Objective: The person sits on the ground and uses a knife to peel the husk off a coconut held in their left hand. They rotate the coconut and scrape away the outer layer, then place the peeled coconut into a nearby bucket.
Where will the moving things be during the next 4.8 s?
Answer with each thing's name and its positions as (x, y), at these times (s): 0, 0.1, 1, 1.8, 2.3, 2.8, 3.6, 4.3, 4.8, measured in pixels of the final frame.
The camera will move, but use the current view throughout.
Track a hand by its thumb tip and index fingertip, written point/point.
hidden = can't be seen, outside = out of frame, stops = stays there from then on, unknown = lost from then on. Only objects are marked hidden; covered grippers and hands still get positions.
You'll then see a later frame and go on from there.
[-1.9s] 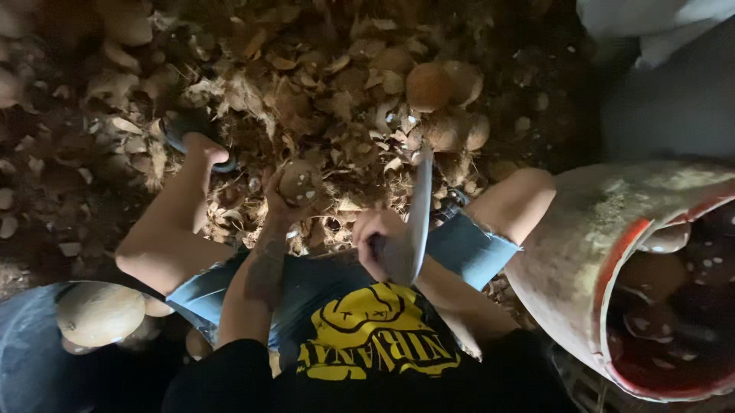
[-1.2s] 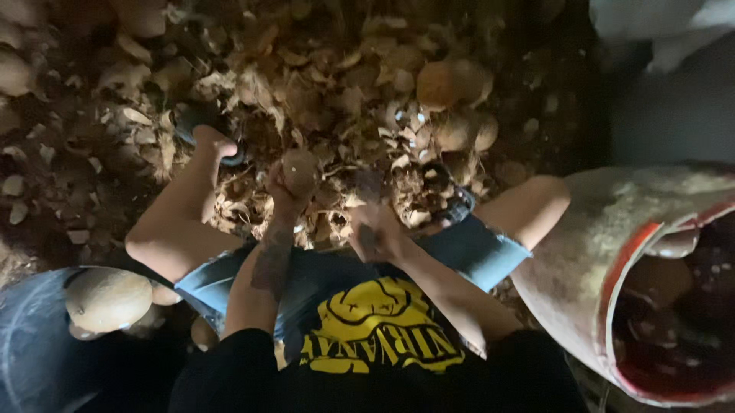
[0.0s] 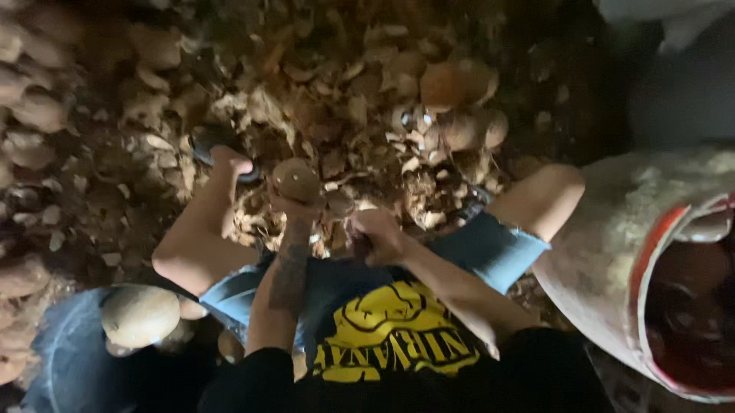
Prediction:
brown coconut with white nicks: (295, 182) (292, 182) (296, 179) (307, 185) (315, 188) (306, 182) (305, 178) (319, 200) (324, 193)
large black-handled knife: (359, 232) (338, 212) (345, 188) (332, 226) (349, 211) (356, 206) (368, 198) (359, 188) (340, 198)
left hand: (270, 175)/(282, 168) (267, 169)/(275, 163) (279, 170)/(301, 156) (286, 170)/(307, 176) (305, 171)/(319, 179) (281, 176)/(299, 168) (266, 175)/(289, 164) (295, 170)/(313, 170) (315, 170)/(326, 174)
right hand: (348, 237)/(340, 219) (351, 239)/(348, 233) (354, 249)/(361, 259) (367, 269)/(355, 232) (369, 259)/(373, 243) (351, 246)/(354, 243) (368, 233)/(364, 218) (377, 242)/(375, 227) (365, 245)/(366, 228)

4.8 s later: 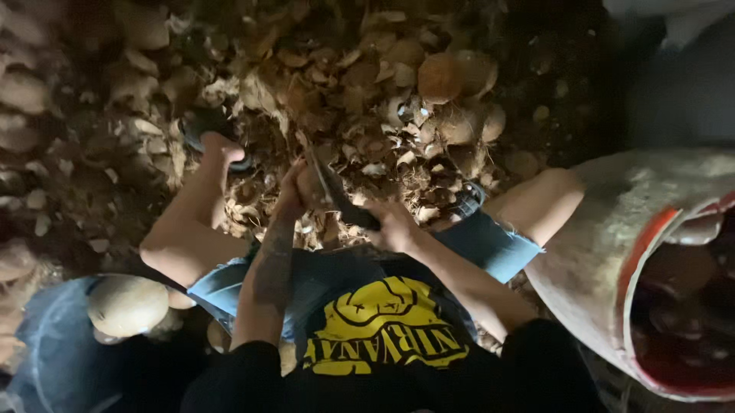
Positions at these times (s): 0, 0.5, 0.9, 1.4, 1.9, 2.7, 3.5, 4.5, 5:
large black-handled knife: (333, 193) (353, 172) (335, 208) (355, 229) (367, 182) (336, 206) (371, 176) (323, 215) (345, 219)
left hand: (309, 164)/(320, 168) (306, 198)/(306, 211) (294, 168)/(312, 167) (290, 160)/(313, 168) (287, 163)/(313, 166) (285, 162)/(307, 163) (286, 164)/(306, 161) (289, 166)/(312, 164) (278, 162)/(301, 156)
right hand: (359, 240)/(360, 223) (370, 226)/(375, 216) (362, 241)/(358, 230) (354, 238)/(354, 222) (368, 222)/(375, 230) (364, 242)/(364, 226) (384, 221)/(382, 217) (349, 242)/(354, 224) (358, 251)/(356, 220)

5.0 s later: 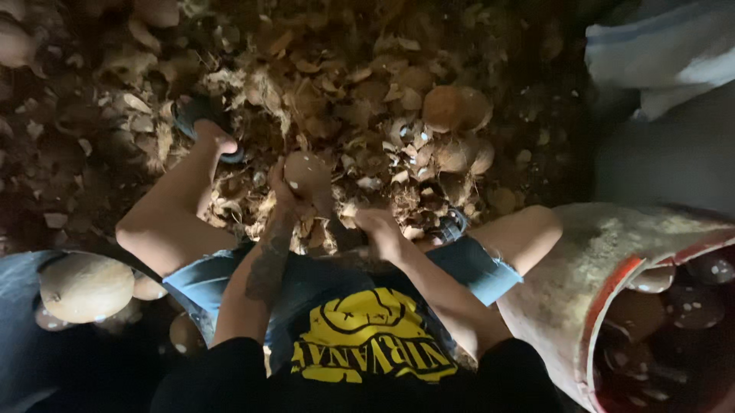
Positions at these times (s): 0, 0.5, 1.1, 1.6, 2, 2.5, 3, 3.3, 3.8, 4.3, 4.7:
brown coconut with white nicks: (307, 177) (316, 180) (312, 183) (307, 182) (300, 187) (283, 191) (218, 231) (115, 332) (137, 334) (155, 324) (158, 319)
large black-handled knife: (338, 224) (323, 206) (327, 208) (351, 161) (352, 161) (344, 170) hidden hidden hidden hidden hidden
left hand: (281, 156)/(303, 154) (300, 155)/(321, 157) (300, 154)/(317, 162) (286, 156)/(305, 158) (280, 162)/(298, 164) (267, 171)/(284, 174) (167, 235)/(210, 219) (43, 363)/(87, 302) (53, 375)/(111, 318) (66, 367)/(137, 302) (74, 363)/(137, 300)
right hand: (346, 258)/(348, 226) (340, 251)/(342, 227) (344, 254)/(346, 223) (352, 199)/(361, 190) (365, 192)/(372, 175) (347, 188)/(359, 186) (234, 241)/(226, 197) (142, 328)/(109, 292) (151, 332)/(145, 320) (158, 318)/(177, 303) (164, 319)/(177, 302)

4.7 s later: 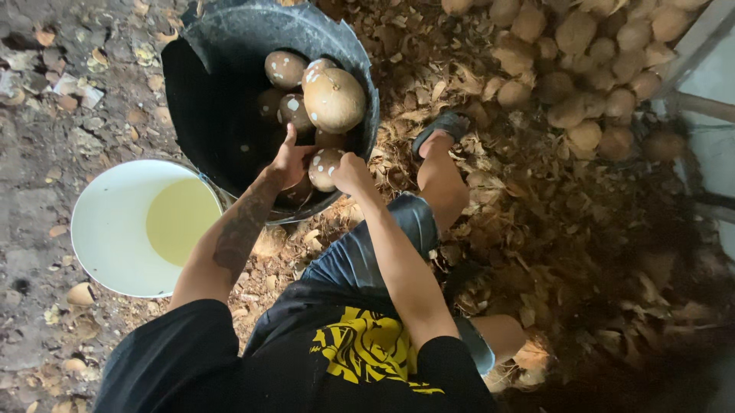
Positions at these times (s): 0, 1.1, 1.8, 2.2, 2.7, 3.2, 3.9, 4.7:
large black-handled knife: hidden (460, 285) outside outside outside (452, 293) (479, 326) (483, 300)
reddish-brown coconut: (533, 351) (533, 351) (533, 351) (536, 357) (512, 300) (459, 239) (441, 264) (451, 248)
left hand: (290, 119)/(332, 146) (502, 197)/(495, 224) (519, 313)/(524, 294) (526, 378)/(556, 375) (542, 286)/(541, 300) (461, 222)/(476, 234) (475, 245)/(471, 249) (478, 237)/(470, 249)
right hand: (334, 178)/(341, 180) (436, 317)/(443, 316) outside outside (548, 406)/(537, 411) (425, 302)/(425, 303) (449, 313)/(445, 321) (436, 327)/(431, 336)

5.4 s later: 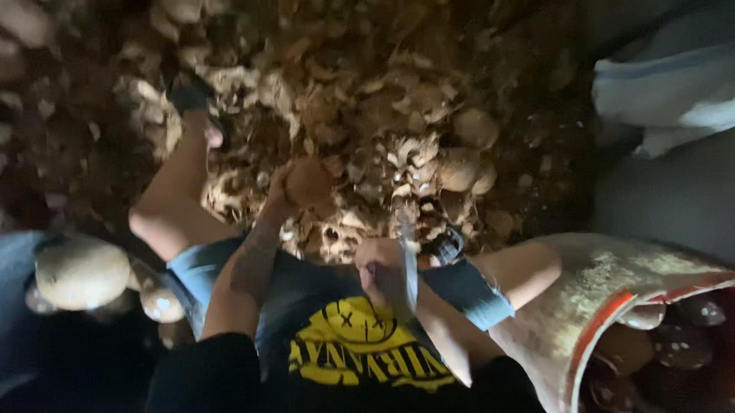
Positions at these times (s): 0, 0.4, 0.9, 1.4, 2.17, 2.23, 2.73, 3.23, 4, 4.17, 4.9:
large black-handled knife: (405, 255) (353, 208) (365, 218) (351, 219) (354, 202) (374, 216) (379, 212) (360, 225) (406, 224) (337, 205) (371, 207)
left hand: (294, 154)/(308, 170) (296, 156)/(303, 180) (303, 155)/(314, 166) (281, 157)/(306, 162) (269, 166)/(298, 173) (275, 166)/(303, 164) (273, 148)/(308, 156) (291, 163)/(302, 170) (305, 159)/(323, 165) (284, 157)/(307, 162) (276, 164)/(298, 172)
right hand: (359, 267)/(363, 286) (354, 258)/(364, 281) (359, 256)/(361, 252) (343, 248)/(361, 254) (357, 250)/(360, 241) (363, 250)/(370, 258) (368, 241)/(380, 248) (353, 260)/(369, 253) (383, 252)/(371, 229) (346, 250)/(351, 233) (363, 243)/(366, 242)

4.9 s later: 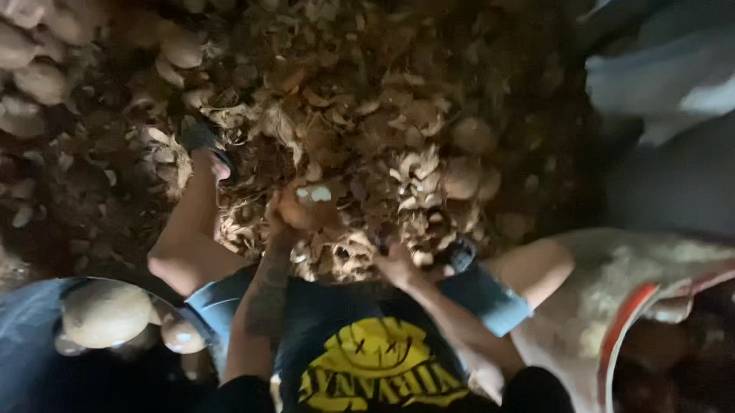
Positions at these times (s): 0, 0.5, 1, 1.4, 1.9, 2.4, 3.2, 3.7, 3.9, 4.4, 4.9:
large black-handled knife: (373, 224) (353, 234) (346, 233) (390, 222) (381, 224) (385, 279) (369, 233) (350, 241) (350, 222) (377, 220) (371, 231)
left hand: (277, 189)/(299, 195) (288, 190)/(306, 188) (287, 184)/(305, 181) (292, 196)/(300, 206) (280, 190)/(299, 192) (289, 192)/(304, 196) (292, 197)/(310, 184) (290, 185)/(310, 187) (281, 189)/(302, 191) (283, 184)/(307, 180) (280, 187)/(298, 185)
right hand: (367, 260)/(370, 258) (360, 260)/(369, 255) (353, 265)/(361, 262) (369, 256)/(377, 282) (369, 251)/(379, 274) (346, 263)/(355, 269) (360, 265)/(364, 252) (351, 269)/(353, 244) (354, 281)/(369, 299) (370, 257)/(368, 259) (359, 260)/(379, 243)

